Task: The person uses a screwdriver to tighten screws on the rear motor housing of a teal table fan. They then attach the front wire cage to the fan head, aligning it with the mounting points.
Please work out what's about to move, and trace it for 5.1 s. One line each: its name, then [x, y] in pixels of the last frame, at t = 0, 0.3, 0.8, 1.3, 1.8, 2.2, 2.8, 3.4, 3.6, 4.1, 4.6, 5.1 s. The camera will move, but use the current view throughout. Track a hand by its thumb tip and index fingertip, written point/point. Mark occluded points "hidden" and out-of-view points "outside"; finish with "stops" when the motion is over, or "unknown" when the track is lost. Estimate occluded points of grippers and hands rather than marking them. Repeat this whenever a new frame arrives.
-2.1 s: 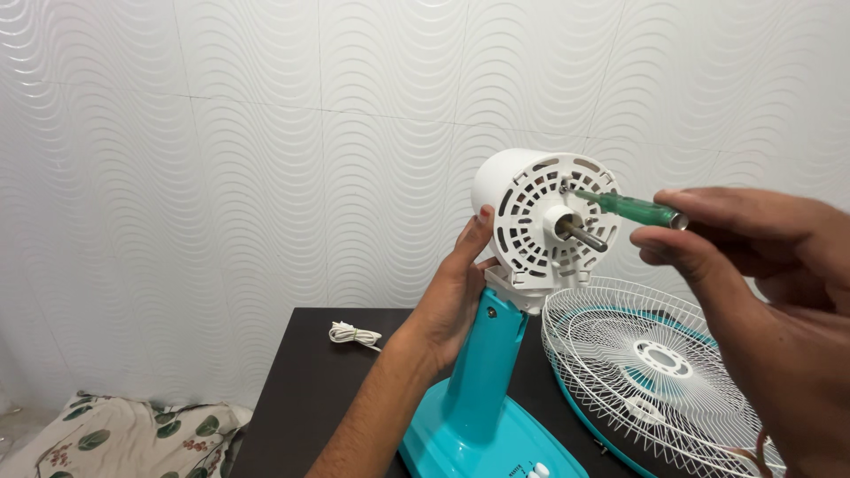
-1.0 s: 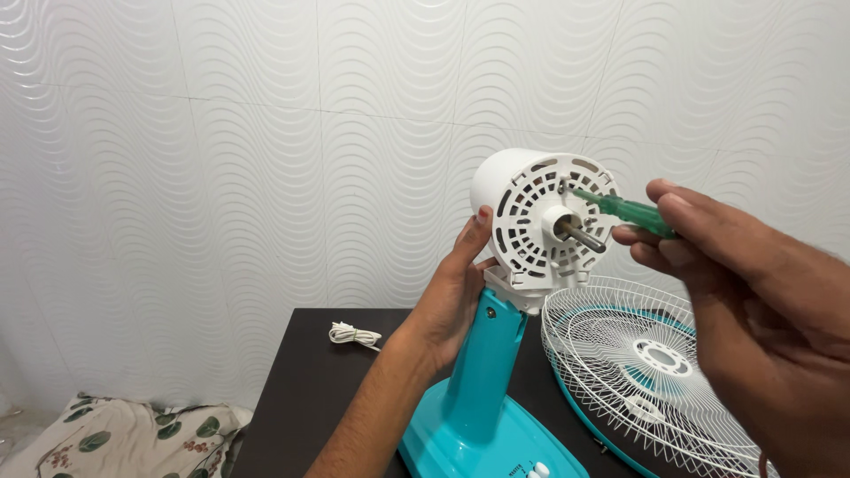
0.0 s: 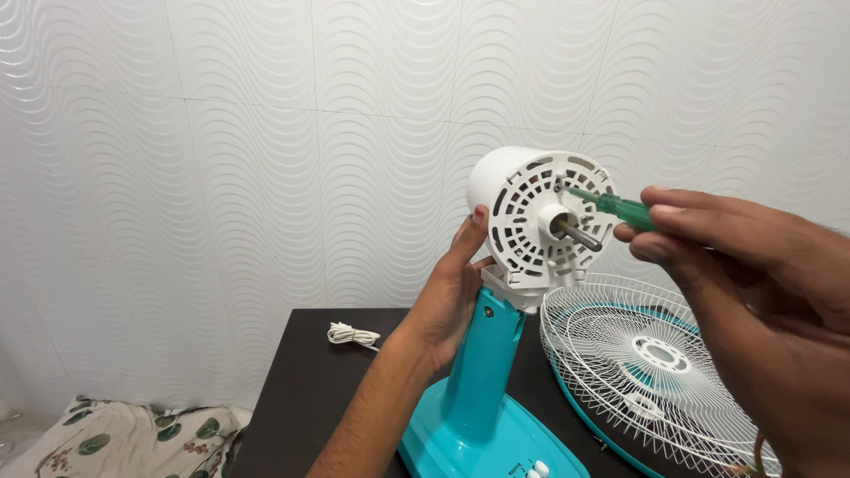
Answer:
green screwdriver: [622, 207] [620, 210] [623, 202] [642, 205] [789, 295] [704, 402] outside [627, 463] [628, 465] [634, 470] [693, 456] [684, 410]
small metal screw: hidden hidden hidden hidden hidden hidden [613, 455] [601, 447] [601, 446] [599, 451] [635, 410] [598, 368]
left hand: [479, 214]/[496, 211] [479, 213]/[493, 212] [480, 216]/[491, 213] [481, 215]/[499, 217] [460, 232]/[490, 237] [465, 301]/[445, 281] [603, 449]/[600, 440] [595, 453]/[592, 442] [595, 452]/[593, 447] [597, 442]/[592, 446] [627, 412]/[629, 413] [591, 370]/[597, 381]
right hand: [649, 238]/[658, 205] [653, 240]/[677, 198] [676, 230]/[667, 190] [696, 226]/[715, 191] outside/[821, 267] [841, 343]/[837, 338] outside/[621, 474] [610, 456]/[612, 445] [607, 457]/[609, 455] [603, 466]/[609, 459] [648, 430]/[641, 404] [619, 402]/[612, 367]

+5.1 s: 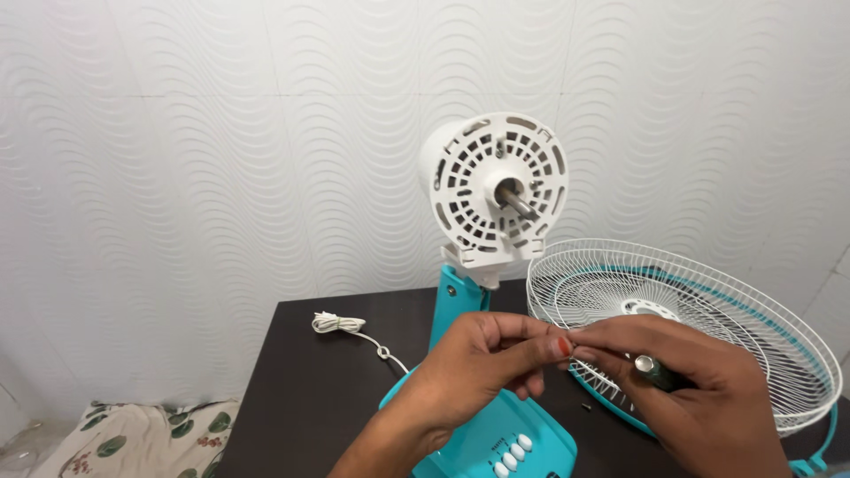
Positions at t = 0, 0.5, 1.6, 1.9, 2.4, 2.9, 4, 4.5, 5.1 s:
green screwdriver: [656, 372] [618, 293] [581, 268] [586, 270] [576, 250] [590, 223] [580, 228] [562, 232] [575, 212]
small metal screw: [570, 337] [547, 255] [521, 240] [521, 236] [498, 227] [501, 220] stops
left hand: [561, 340]/[571, 351] [503, 261]/[400, 207] [487, 237]/[414, 185] [487, 237]/[420, 185] [492, 242]/[421, 180] stops
right hand: [593, 369]/[583, 335] [563, 279]/[562, 258] [532, 251]/[532, 232] [533, 249]/[540, 224] [510, 234]/[523, 216] [512, 223]/[522, 213] [533, 237]/[529, 227] [516, 223]/[518, 208] [520, 219]/[530, 214]

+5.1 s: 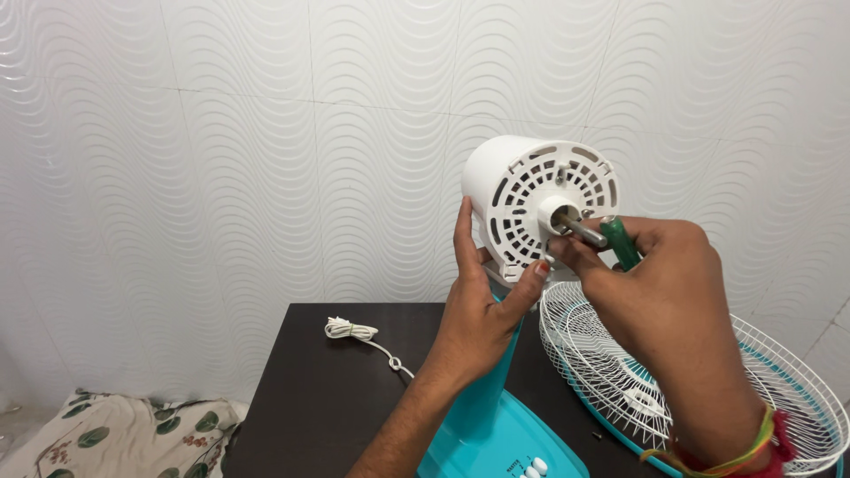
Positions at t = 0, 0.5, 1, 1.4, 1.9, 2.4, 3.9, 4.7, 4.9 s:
green screwdriver: [620, 243] [599, 257] [613, 265] [603, 286] [599, 293] [605, 284] [591, 299] [597, 301] [598, 300]
right hand: [565, 245]/[573, 240] [562, 246]/[568, 235] [561, 248]/[568, 235] [560, 261]/[561, 231] [583, 271]/[557, 231] [584, 263]/[564, 232] [552, 264]/[561, 235] [558, 278]/[554, 247] [566, 285]/[561, 257]

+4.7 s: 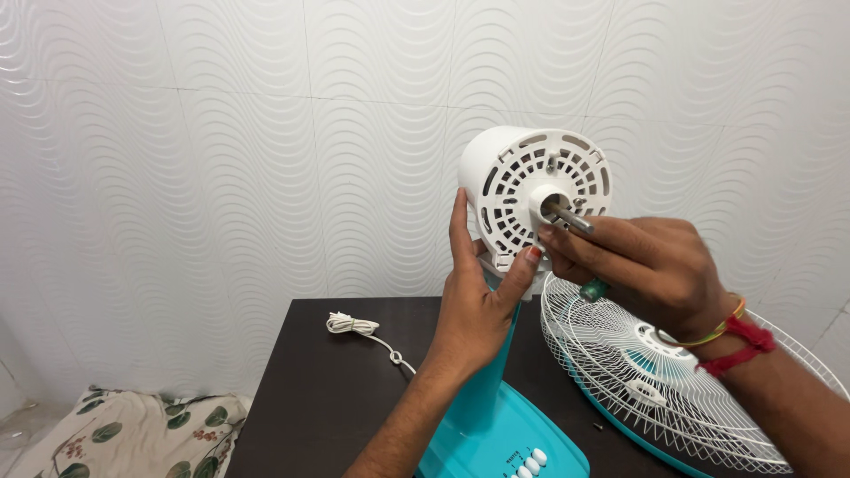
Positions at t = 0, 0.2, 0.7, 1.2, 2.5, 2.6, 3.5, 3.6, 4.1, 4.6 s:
green screwdriver: [594, 289] [595, 288] [593, 305] [608, 285] [593, 295] [593, 294] [582, 275] [582, 284] [590, 292] [587, 289]
right hand: [555, 267]/[550, 236] [563, 275]/[557, 246] [559, 273]/[552, 249] [563, 272]/[555, 244] [622, 352]/[613, 308] [621, 343]/[607, 303] [595, 322]/[600, 287] [598, 328]/[602, 283] [618, 370]/[616, 322] [616, 358]/[607, 316]

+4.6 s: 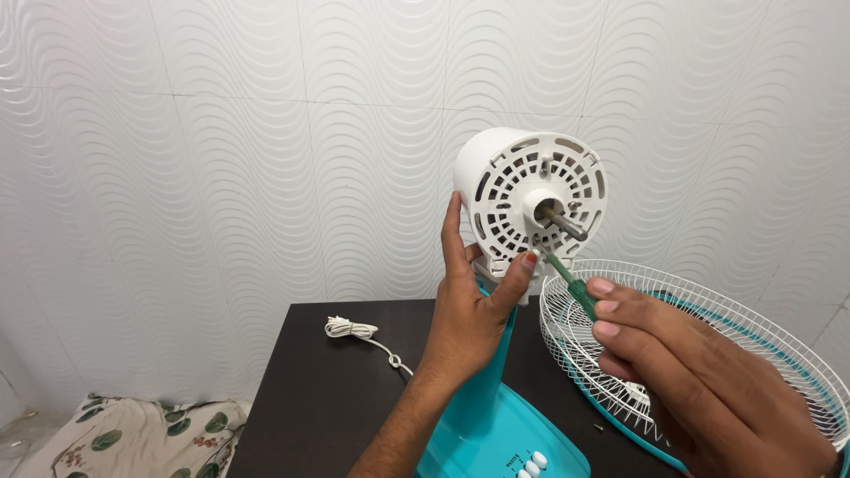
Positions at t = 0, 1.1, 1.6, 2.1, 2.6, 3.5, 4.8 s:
green screwdriver: [582, 293] [584, 285] [578, 292] [573, 296] [576, 286] [582, 285] [597, 282]
right hand: [613, 364]/[602, 320] [618, 436]/[600, 328] [625, 446]/[592, 335] [610, 435]/[582, 344] [611, 437]/[592, 337] [651, 382]/[603, 317] [646, 348]/[607, 277]

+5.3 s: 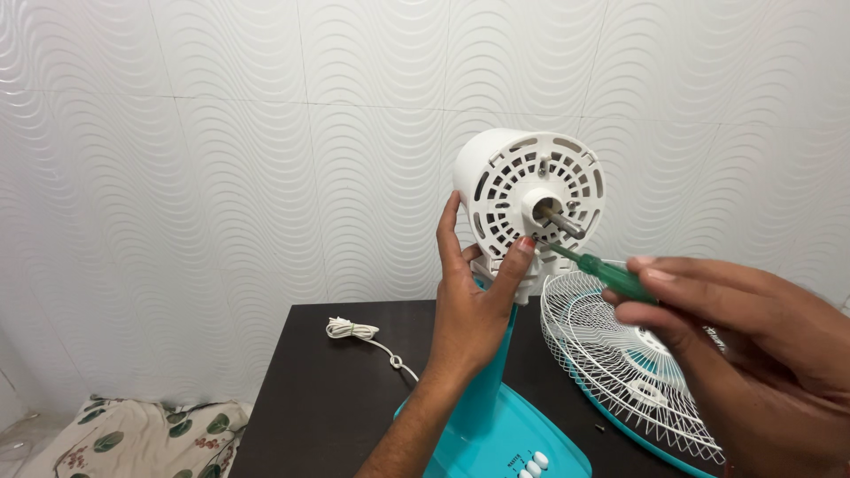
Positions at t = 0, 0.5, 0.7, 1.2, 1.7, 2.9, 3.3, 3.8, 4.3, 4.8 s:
green screwdriver: [602, 271] [581, 279] [586, 287] [588, 283] [587, 280] [593, 280] [596, 275] [588, 284] [588, 279] [574, 293]
right hand: [644, 311]/[653, 279] [638, 338]/[611, 306] [625, 347]/[632, 310] [628, 335]/[637, 297] [622, 324]/[614, 280] [633, 321]/[640, 286] [629, 327]/[635, 275] [616, 351]/[613, 299] [636, 329]/[629, 277] [601, 351]/[619, 320]

